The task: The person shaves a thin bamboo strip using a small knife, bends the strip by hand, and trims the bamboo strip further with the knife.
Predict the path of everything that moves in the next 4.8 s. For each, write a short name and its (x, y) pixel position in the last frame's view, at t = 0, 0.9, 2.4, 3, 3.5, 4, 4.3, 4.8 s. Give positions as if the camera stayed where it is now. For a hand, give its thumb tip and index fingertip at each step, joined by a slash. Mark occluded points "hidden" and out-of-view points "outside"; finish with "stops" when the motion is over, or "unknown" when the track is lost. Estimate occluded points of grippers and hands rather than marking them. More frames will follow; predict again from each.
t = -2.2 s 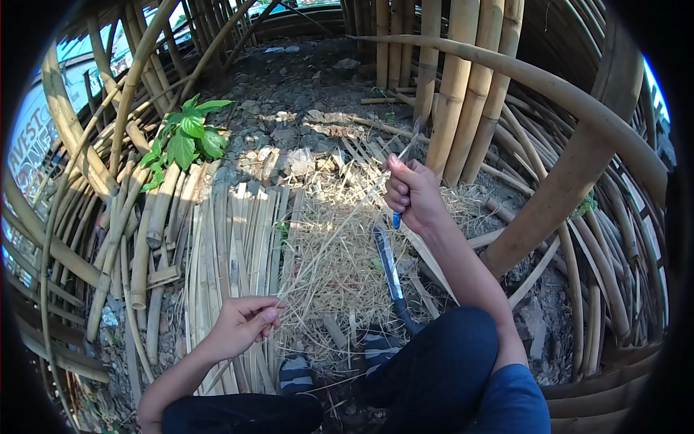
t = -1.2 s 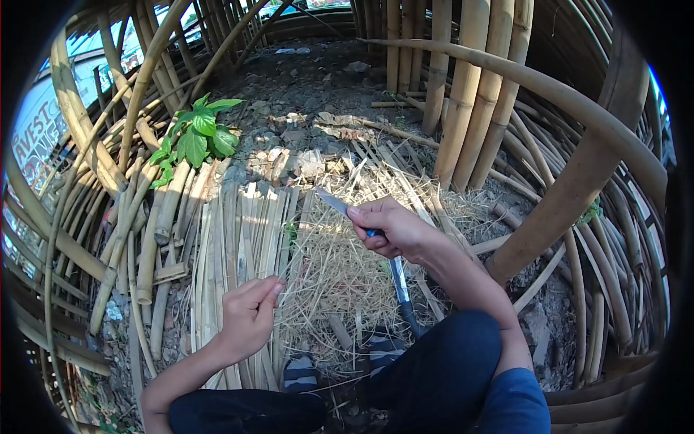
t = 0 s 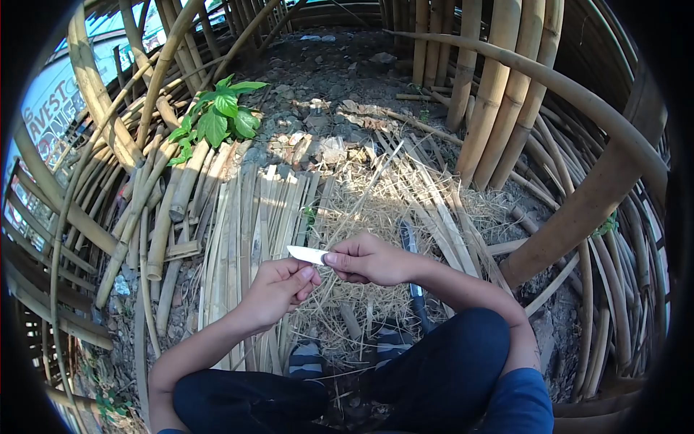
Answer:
small knife with blue handle: (325, 258) (349, 222) (380, 189) (407, 184) (439, 173) (405, 181) (317, 258) (326, 251)
thin bamboo strip: (349, 217) (338, 218) (340, 226) (343, 219) (367, 221) (360, 208) (372, 193) (364, 197)
left hand: (309, 271)/(318, 282) (301, 268)/(308, 283) (298, 276)/(303, 291) (296, 273)/(303, 288) (304, 286)/(312, 290) (296, 272)/(302, 273) (305, 269)/(312, 275) (303, 263)/(310, 258)
right hand: (325, 256)/(341, 279) (345, 225)/(360, 251) (379, 185)/(391, 210) (408, 173)/(397, 192) (437, 145)/(434, 155) (408, 173)/(396, 197) (318, 259)/(328, 280) (325, 253)/(334, 271)

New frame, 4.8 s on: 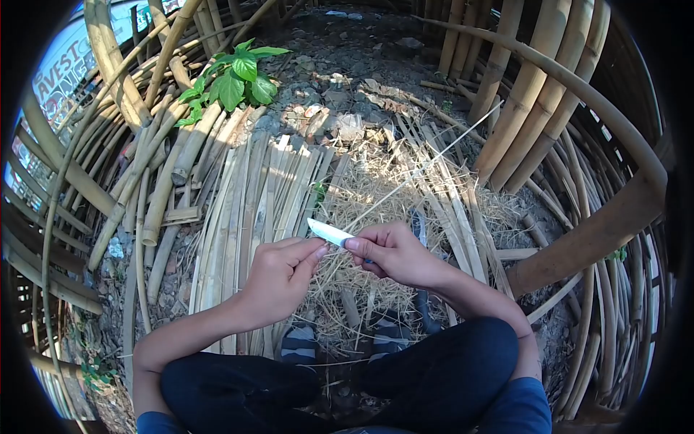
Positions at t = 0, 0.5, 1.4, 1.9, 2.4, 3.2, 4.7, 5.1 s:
small knife with blue handle: (347, 241) (359, 233) (430, 182) (414, 192) (430, 184) (396, 200) (452, 176) (448, 179)
thin bamboo strip: (399, 187) (399, 187) (391, 187) (391, 188) (386, 191) (384, 186) (384, 199) (384, 190)
left hand: (321, 253)/(329, 247) (313, 254)/(318, 252) (294, 260)/(302, 254) (294, 261)/(304, 255) (288, 260)/(300, 253) (297, 253)/(304, 247) (297, 261)/(303, 261) (294, 261)/(298, 261)
right hand: (347, 243)/(352, 263) (360, 234)/(369, 258) (433, 177)/(436, 205) (414, 188)/(422, 216) (431, 179)/(437, 204) (395, 200)/(402, 228) (451, 168)/(455, 187) (451, 171)/(454, 192)

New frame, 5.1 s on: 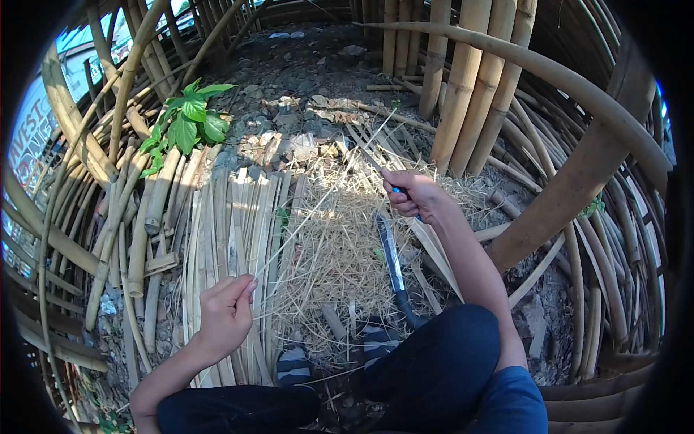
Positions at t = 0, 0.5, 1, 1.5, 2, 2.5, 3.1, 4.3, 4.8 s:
small knife with blue handle: (386, 178) (402, 171) (412, 171) (433, 170) (300, 254) (293, 257) (290, 264) (348, 221) (291, 258)
thin bamboo strip: (319, 204) (324, 208) (329, 210) (327, 200) (323, 180) (326, 168) (330, 169) (345, 186) (330, 178)
left hand: (250, 286)/(254, 286) (246, 287)/(250, 282) (247, 288)/(252, 285) (245, 286)/(250, 281) (263, 270)/(271, 270) (273, 268)/(285, 274) (274, 272)/(276, 292) (278, 273)/(290, 280) (274, 269)/(281, 286)
right hand: (387, 169)/(394, 189) (400, 164)/(407, 180) (411, 161)/(416, 174) (432, 159)/(430, 171) (292, 265)/(309, 260) (286, 272)/(307, 259) (287, 277)/(309, 263) (320, 208)/(325, 221) (286, 269)/(304, 259)

